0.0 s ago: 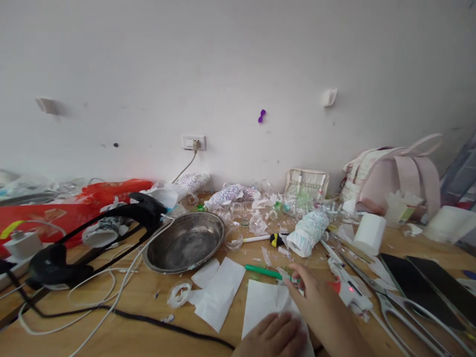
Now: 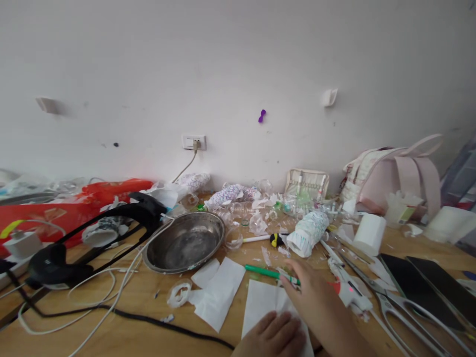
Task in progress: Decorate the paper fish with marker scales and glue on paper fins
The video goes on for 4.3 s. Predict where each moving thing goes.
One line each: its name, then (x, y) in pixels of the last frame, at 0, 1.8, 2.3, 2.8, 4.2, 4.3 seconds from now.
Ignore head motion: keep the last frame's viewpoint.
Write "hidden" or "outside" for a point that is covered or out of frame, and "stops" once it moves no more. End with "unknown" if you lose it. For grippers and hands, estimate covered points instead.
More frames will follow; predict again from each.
wooden-handled brush: hidden hidden hidden (301, 214) (333, 223) (324, 220)
crumpled white tissue scrap: hidden hidden hidden (319, 226) (238, 231) (249, 225)

